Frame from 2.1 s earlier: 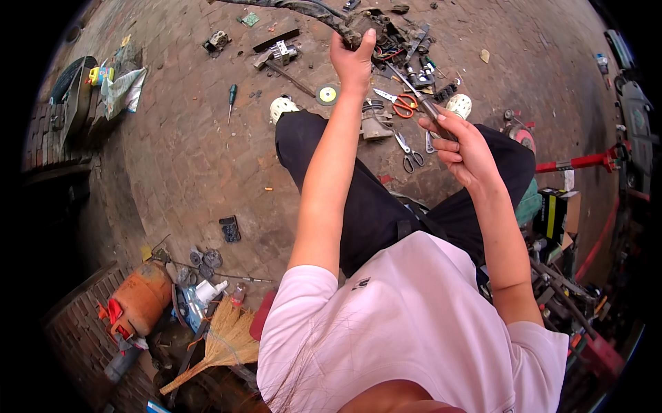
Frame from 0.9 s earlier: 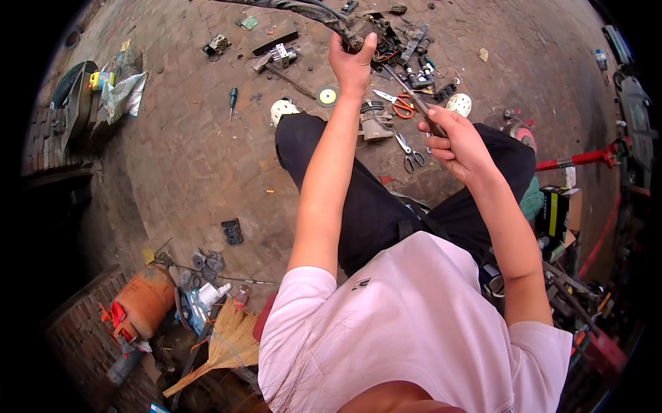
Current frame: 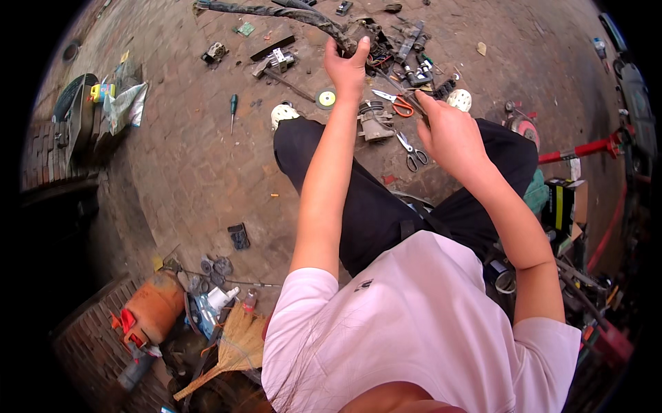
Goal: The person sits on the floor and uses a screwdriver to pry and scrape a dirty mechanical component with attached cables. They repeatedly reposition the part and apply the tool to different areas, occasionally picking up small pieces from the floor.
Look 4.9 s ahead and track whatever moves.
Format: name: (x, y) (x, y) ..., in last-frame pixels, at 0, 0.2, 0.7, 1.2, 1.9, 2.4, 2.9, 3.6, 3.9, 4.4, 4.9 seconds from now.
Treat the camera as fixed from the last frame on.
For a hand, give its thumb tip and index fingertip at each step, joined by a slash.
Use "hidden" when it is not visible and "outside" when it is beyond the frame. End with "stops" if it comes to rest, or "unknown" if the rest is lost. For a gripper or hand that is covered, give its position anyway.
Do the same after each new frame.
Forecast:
dirty mechanical component with cables: (359, 34) (350, 32) (355, 33) (360, 34) (353, 33) (350, 32) (348, 32) (345, 32) (341, 34) stops
long brown-handled screwdriver: (409, 94) (423, 103) (416, 98) (412, 96) (422, 88) (427, 86) (422, 81) (422, 77) (418, 72) (414, 63) (413, 68)
left hand: (366, 40)/(352, 33) (360, 37)/(347, 30) (365, 39)/(352, 33) (371, 39)/(356, 34) (364, 37)/(350, 32) (362, 37)/(348, 31) (359, 38)/(345, 34) (354, 38)/(340, 32) (351, 36)/(339, 32) unknown
right hand: (422, 118)/(424, 97) (445, 102)/(427, 103) (435, 114)/(428, 104) (431, 122)/(424, 100) (435, 96)/(447, 93) (443, 96)/(450, 87) (439, 89)/(448, 82) (437, 82)/(447, 71) (440, 67)/(455, 68) (435, 68)/(442, 53) (433, 71)/(429, 53)

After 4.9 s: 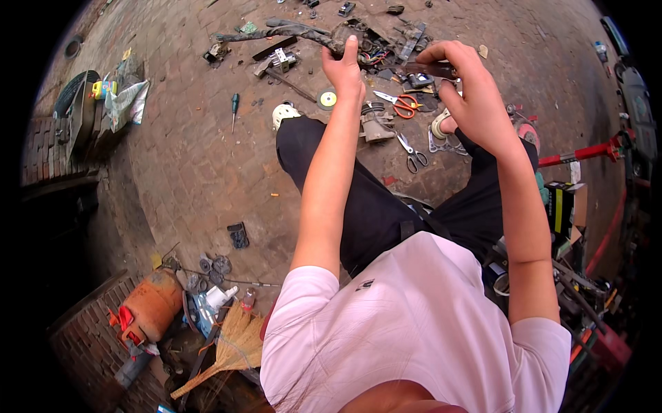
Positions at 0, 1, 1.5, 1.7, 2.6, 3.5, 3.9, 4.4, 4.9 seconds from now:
dirty mechanical component with cables: (343, 35) (341, 35) (339, 37) (342, 45) (366, 51) (359, 49) (359, 50) (358, 47) (362, 43)
long brown-handled screwdriver: (416, 68) (415, 61) (411, 53) (409, 57) (402, 47) (401, 40) (390, 41) (400, 45) (458, 89)
left hand: (353, 38)/(342, 35) (352, 37)/(341, 33) (348, 39)/(336, 36) (348, 43)/(338, 45) (363, 49)/(363, 52) (354, 46)/(353, 51) (353, 46)/(351, 52) (354, 44)/(356, 46) (357, 41)/(356, 43)
right hand: (435, 72)/(432, 54) (439, 45)/(447, 28) (427, 51)/(435, 37) (416, 54)/(426, 40) outside/(401, 9) (403, 21)/(412, 11) (395, 24)/(376, 13) outside (394, 78)/(394, 71)

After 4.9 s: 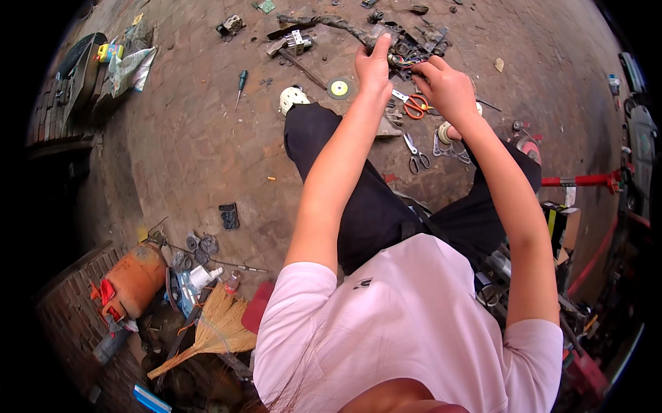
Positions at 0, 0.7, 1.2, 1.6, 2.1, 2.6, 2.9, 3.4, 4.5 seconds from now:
dirty mechanical component with cables: (389, 37) (395, 38) (397, 39) (398, 38) (398, 38) (392, 42) (377, 49) (351, 61) (398, 41)
long brown-handled screwdriver: (479, 100) (479, 85) (483, 93) (477, 88) (478, 93) (462, 90) (438, 154) (414, 161) (501, 101)
left hand: (385, 35)/(382, 37) (401, 39)/(396, 41) (400, 40)/(396, 41) (400, 39)/(396, 41) (402, 40)/(397, 42) (390, 39)/(385, 40) (364, 35)/(364, 40) (347, 51)/(343, 59) (394, 37)/(386, 35)
right hand: (417, 78)/(419, 71) (421, 82)/(421, 74) (420, 79)/(426, 76) (418, 85)/(419, 76) (418, 80)/(422, 76) (445, 87)/(449, 82) (433, 117)/(435, 119) (418, 135)/(417, 138) (570, 98)/(557, 103)

